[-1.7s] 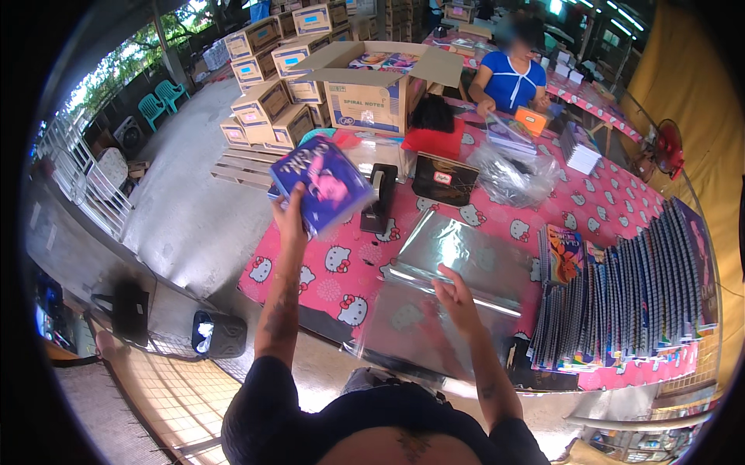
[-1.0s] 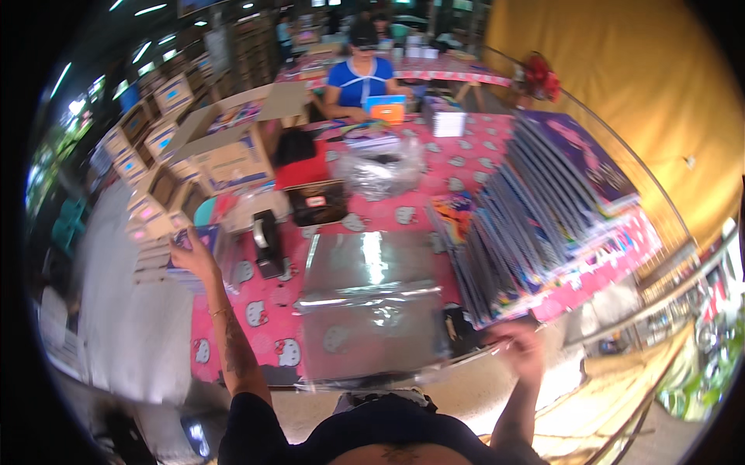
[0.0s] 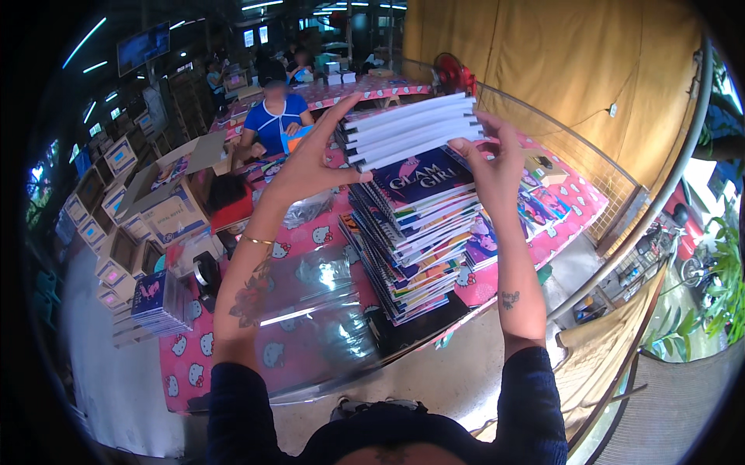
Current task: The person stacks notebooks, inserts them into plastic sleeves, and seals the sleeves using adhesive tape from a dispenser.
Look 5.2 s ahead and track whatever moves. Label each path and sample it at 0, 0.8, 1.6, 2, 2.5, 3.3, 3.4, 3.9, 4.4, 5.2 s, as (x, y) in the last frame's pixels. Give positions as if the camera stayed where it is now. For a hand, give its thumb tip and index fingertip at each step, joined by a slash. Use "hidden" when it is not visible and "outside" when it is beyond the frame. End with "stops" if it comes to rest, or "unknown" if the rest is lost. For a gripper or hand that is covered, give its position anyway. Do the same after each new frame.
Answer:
stack of Glam Girl spiral notebooks: (412, 131) (208, 320) (196, 355) (188, 352) (192, 338) (302, 314) (302, 315) (295, 315) stops
clear plastic wrapping sheet: (312, 314) (312, 314) (312, 314) (312, 314) (312, 314) (312, 314) (312, 314) (312, 314) (305, 338) (306, 331)
left hand: (365, 179)/(359, 97) (202, 349)/(181, 321) (204, 376)/(186, 357) (204, 357)/(167, 330) (194, 357)/(171, 338) (283, 313)/(283, 320) (287, 313)/(285, 325) (266, 315)/(268, 326) (276, 386)/(273, 380) (276, 381)/(275, 379)
right hand: (452, 141)/(478, 114) (215, 326)/(220, 267) (205, 364)/(203, 327) (209, 365)/(204, 333) (209, 350)/(204, 300) (351, 325)/(344, 293) (351, 324)/(344, 294) (333, 309)/(333, 312) (347, 365)/(343, 361) (343, 368)/(343, 362)

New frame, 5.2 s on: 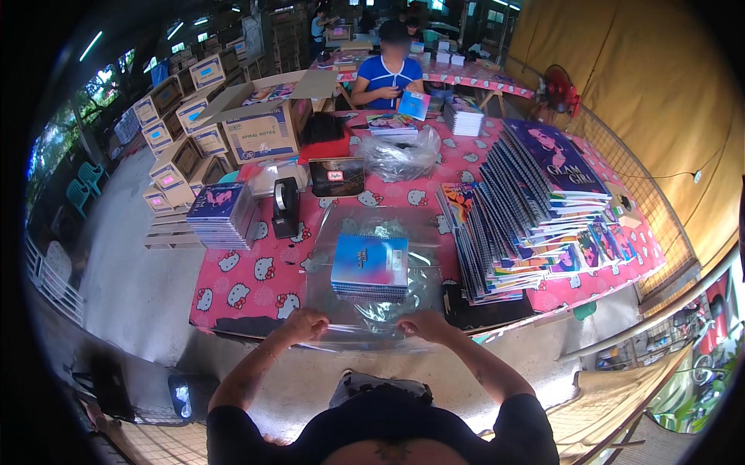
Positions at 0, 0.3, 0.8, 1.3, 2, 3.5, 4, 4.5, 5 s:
clear plastic wrapping sheet: (372, 285) (374, 281) (373, 264) (376, 261) (377, 259) (374, 267) (374, 267) (375, 265) (380, 268)
left hand: (327, 325)/(326, 323) (329, 321)/(328, 311) (319, 257)/(324, 263) (328, 263)/(329, 269) (367, 214)/(367, 213) (378, 269)/(381, 262) (375, 267)/(377, 260) (365, 285)/(353, 266) (286, 223)/(287, 223)
right hand: (402, 332)/(403, 326) (406, 328)/(408, 320) (420, 263)/(419, 267) (421, 265)/(421, 269) (357, 301)/(364, 275) (363, 301)/(371, 274) (372, 289)/(375, 266) (388, 300)/(389, 272) (391, 297)/(393, 274)

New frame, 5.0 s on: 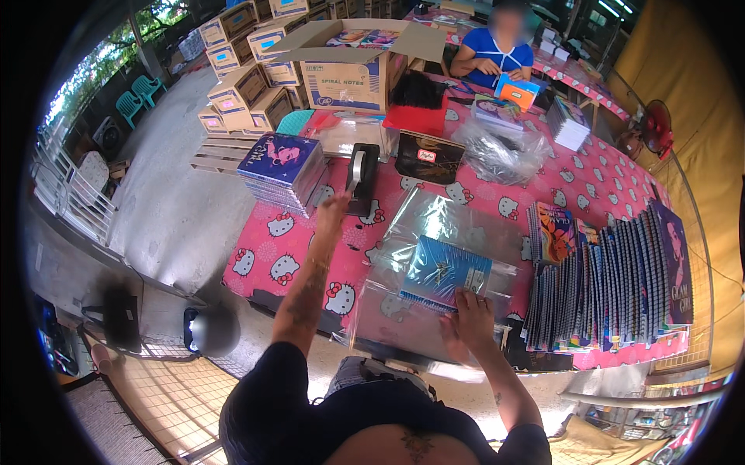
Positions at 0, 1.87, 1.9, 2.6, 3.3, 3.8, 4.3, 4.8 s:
stack of Glam Girl spiral notebooks: (447, 276) (427, 260) (428, 260) (425, 254) (425, 265) (430, 254) stops
clear plastic wrapping sheet: (446, 276) (429, 261) (430, 259) (426, 253) (429, 260) (435, 241) stops
left hand: (351, 199)/(351, 198) (339, 195)/(336, 193) (341, 194)/(339, 194) (401, 220)/(409, 210) (446, 234)/(448, 219) (422, 184)/(424, 189) (439, 199)/(433, 193) (416, 233)/(419, 212)
right hand: (451, 315)/(461, 291) (462, 264)/(460, 240) (456, 263)/(454, 240) (405, 255)/(411, 224) (445, 273)/(447, 253) (456, 209)/(459, 195) (442, 212)/(435, 203) (451, 231)/(439, 209)

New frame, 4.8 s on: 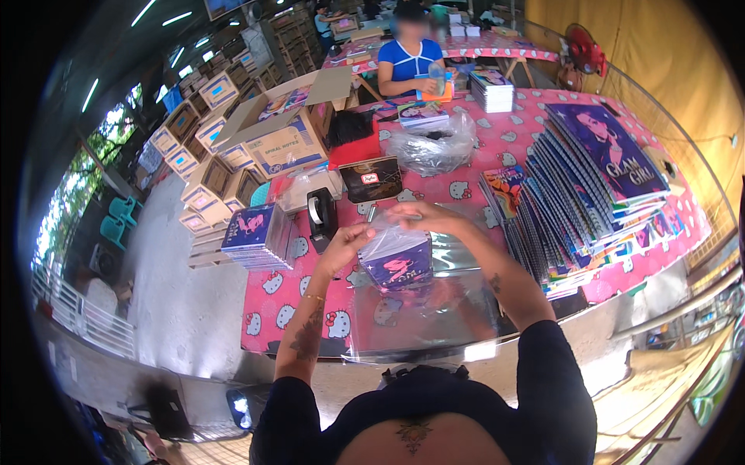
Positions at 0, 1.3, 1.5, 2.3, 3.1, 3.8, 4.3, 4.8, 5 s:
stack of Glam Girl spiral notebooks: (396, 257) (384, 263) (395, 260) (396, 262) (413, 243) (393, 264) (387, 264) (394, 264) (411, 267)
clear plastic wrapping sheet: (395, 246) (384, 252) (395, 249) (396, 254) (413, 243) (392, 262) (386, 262) (394, 259) (410, 263)
left hand: (373, 241)/(375, 224) (308, 236)/(297, 235) (313, 231)/(314, 234) (391, 233)/(390, 240) (389, 265)/(377, 243) (313, 231)/(314, 239) (315, 242)/(311, 239) (359, 239)/(364, 232) (384, 240)/(389, 233)
right hand: (398, 227)/(387, 214) (386, 233)/(386, 223) (397, 230)/(397, 221) (400, 231)/(399, 216) (437, 261)/(420, 256) (389, 256)/(391, 226) (371, 262)/(372, 245) (426, 259)/(432, 231) (430, 285)/(418, 261)

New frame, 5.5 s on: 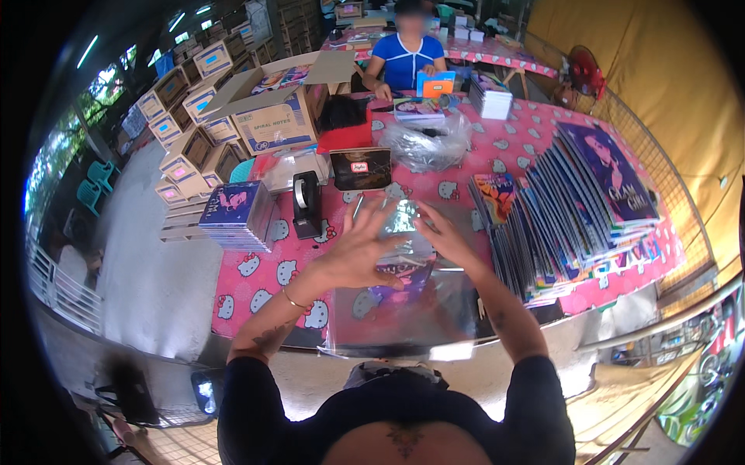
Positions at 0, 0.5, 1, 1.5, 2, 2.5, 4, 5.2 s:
stack of Glam Girl spiral notebooks: (399, 265) (393, 271) (394, 265) (398, 265) (401, 274) (395, 267) (398, 263) (215, 195)
clear plastic wrapping sheet: (399, 256) (392, 256) (393, 254) (398, 255) (399, 270) (396, 262) (398, 263) (215, 195)
left hand: (398, 269)/(402, 252) (381, 234)/(381, 227) (385, 226)/(387, 214) (379, 242)/(384, 225) (378, 263)/(382, 248) (391, 240)/(389, 234) (355, 255)/(364, 235) (210, 201)/(203, 208)
right hand: (412, 226)/(411, 209) (398, 219)/(397, 218) (396, 234)/(394, 207) (401, 226)/(396, 204) (403, 262)/(405, 258) (404, 246)/(405, 228) (425, 260)/(433, 224) (473, 312)/(473, 295)

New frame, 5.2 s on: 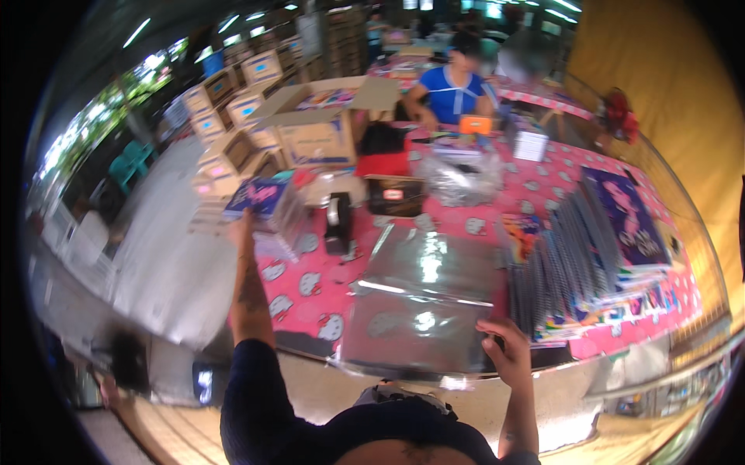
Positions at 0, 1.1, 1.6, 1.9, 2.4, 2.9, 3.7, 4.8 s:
stack of Glam Girl spiral notebooks: (624, 220) (624, 223) (611, 139) (389, 235) (299, 290) (301, 292) (341, 285) (426, 296)
left hand: (253, 204)/(245, 210) (572, 244)/(599, 186) (581, 171)/(565, 121) (345, 264)/(336, 225) (290, 309)/(283, 291) (287, 295)/(253, 254) (326, 282)/(315, 268) (405, 283)/(385, 289)
right hand: (482, 342)/(484, 326) (642, 264)/(681, 222) (640, 179)/(671, 137) (405, 262)/(455, 191) (303, 300)/(317, 263) (308, 304)/(320, 270) (380, 298)/(394, 273) (465, 304)/(459, 306)

